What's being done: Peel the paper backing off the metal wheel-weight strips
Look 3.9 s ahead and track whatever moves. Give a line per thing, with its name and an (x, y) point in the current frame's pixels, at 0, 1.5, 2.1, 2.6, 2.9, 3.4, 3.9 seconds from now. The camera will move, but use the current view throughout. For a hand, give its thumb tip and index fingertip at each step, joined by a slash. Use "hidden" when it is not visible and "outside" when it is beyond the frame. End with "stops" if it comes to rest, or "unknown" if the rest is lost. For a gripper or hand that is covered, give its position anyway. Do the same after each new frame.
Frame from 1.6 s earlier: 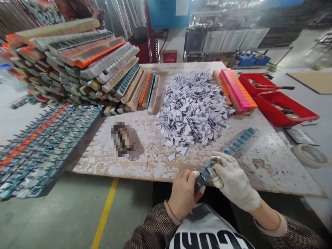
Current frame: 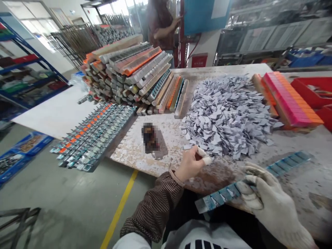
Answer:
long blue segmented metal strip: (254, 181) (254, 184) (257, 181) (255, 179) (254, 178) (241, 183) (241, 182)
small white paper-backed piece: (201, 153) hidden (242, 202) hidden hidden hidden hidden
left hand: (210, 159)/(205, 158) (250, 227)/(234, 225) (235, 212)/(220, 203) (219, 206)/(215, 192) (222, 209)/(214, 193) (189, 151)/(188, 147) (193, 159)/(193, 158)

